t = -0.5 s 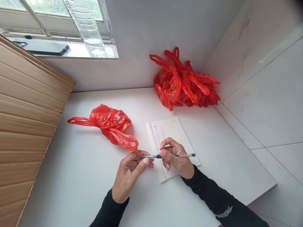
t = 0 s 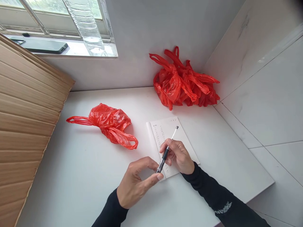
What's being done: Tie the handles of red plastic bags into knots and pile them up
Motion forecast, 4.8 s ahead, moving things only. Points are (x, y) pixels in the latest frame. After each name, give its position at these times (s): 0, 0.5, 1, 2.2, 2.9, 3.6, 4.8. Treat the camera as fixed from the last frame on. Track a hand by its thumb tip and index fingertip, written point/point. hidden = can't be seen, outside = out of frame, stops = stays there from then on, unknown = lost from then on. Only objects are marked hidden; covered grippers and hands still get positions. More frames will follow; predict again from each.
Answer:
black and clear pen: (167, 150) (166, 153) (166, 155) (190, 126) (181, 127) (184, 119) (184, 121)
knotted red plastic bag: (110, 122) (110, 122) (110, 122) (110, 122) (109, 107) (166, 81) (166, 81)
knotted red plastic bag: (170, 86) (170, 86) (170, 86) (170, 86) (170, 86) (170, 86) (128, 75)
left hand: (163, 174)/(160, 176) (165, 179)/(159, 179) (167, 185)/(159, 177) (152, 163)/(154, 169) (115, 132)/(111, 122) (159, 76)/(157, 76) (110, 67)/(108, 70)
right hand: (169, 140)/(161, 154) (166, 143)/(159, 161) (165, 145)/(159, 163) (186, 129)/(189, 124) (184, 128)/(182, 124) (185, 120)/(182, 118) (184, 121)/(181, 120)

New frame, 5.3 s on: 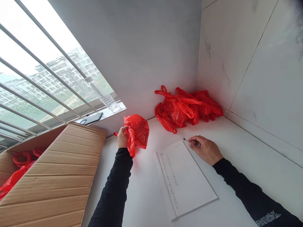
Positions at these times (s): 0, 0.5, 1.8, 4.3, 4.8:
black and clear pen: (192, 143) (193, 143) (192, 152) (187, 165) (187, 165)
knotted red plastic bag: (137, 131) hidden (147, 138) (162, 188) (164, 185)
right hand: (192, 144)/(190, 143) (192, 145)/(190, 144) (189, 150)/(186, 147) (160, 178)/(160, 174) (162, 175)/(164, 174)

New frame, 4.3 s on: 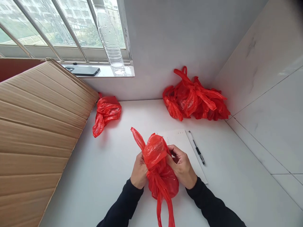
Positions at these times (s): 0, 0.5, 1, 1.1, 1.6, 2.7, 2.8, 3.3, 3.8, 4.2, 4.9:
knotted red plastic bag: (159, 165) (160, 163) (159, 161) (158, 160) (158, 159) (161, 156) (161, 157) (155, 153) stops
left hand: (164, 160)/(162, 156) (164, 162)/(160, 160) (163, 160)/(160, 155) (162, 158)/(159, 155) (161, 158)/(156, 155) (163, 161)/(159, 156) (163, 161)/(159, 155) (158, 155)/(156, 151) (155, 154)/(152, 147) (160, 156)/(157, 144) (158, 155)/(157, 148)
right hand: (163, 156)/(161, 152) (165, 154)/(164, 153) (165, 154)/(162, 147) (163, 157)/(161, 148) (163, 158)/(161, 148) (164, 158)/(165, 143) (164, 159)/(165, 143) (164, 156)/(162, 149) (165, 157)/(162, 147) stops

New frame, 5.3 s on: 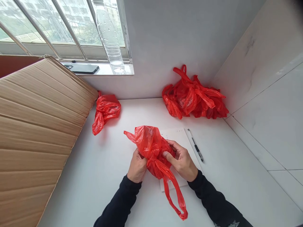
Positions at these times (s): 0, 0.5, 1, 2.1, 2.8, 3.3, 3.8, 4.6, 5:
left hand: (158, 152)/(156, 143) (158, 151)/(156, 143) (158, 152)/(156, 145) (155, 151)/(152, 147) (156, 152)/(153, 144) (154, 149)/(150, 141) stops
right hand: (164, 152)/(161, 142) (165, 152)/(160, 141) (165, 151)/(160, 141) (167, 149)/(166, 152) (166, 151)/(165, 154) (161, 159)/(160, 146) (162, 157)/(162, 142) stops

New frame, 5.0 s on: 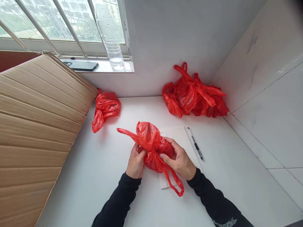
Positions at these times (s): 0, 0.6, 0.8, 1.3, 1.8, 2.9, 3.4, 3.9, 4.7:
knotted red plastic bag: (154, 148) (160, 142) (159, 142) (161, 144) stops
left hand: (152, 147)/(148, 140) (155, 147)/(153, 136) (155, 148)/(153, 135) (154, 146)/(154, 136) (156, 149)/(153, 136) (157, 151)/(158, 143) (159, 154)/(156, 140) (157, 148)/(158, 140) (158, 152)/(156, 139)
right hand: (162, 155)/(161, 140) (168, 147)/(167, 135) (166, 147)/(166, 136) (167, 147)/(166, 136) (166, 147)/(166, 137) (168, 146)/(168, 139) stops

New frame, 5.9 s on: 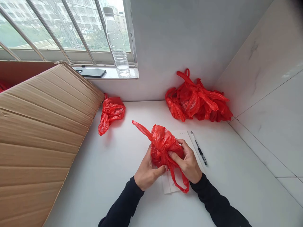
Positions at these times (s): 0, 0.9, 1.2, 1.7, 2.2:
left hand: (169, 167)/(165, 143) (170, 164)/(166, 148) (171, 164)/(166, 148) (170, 163)/(166, 148) (157, 153)/(160, 142)

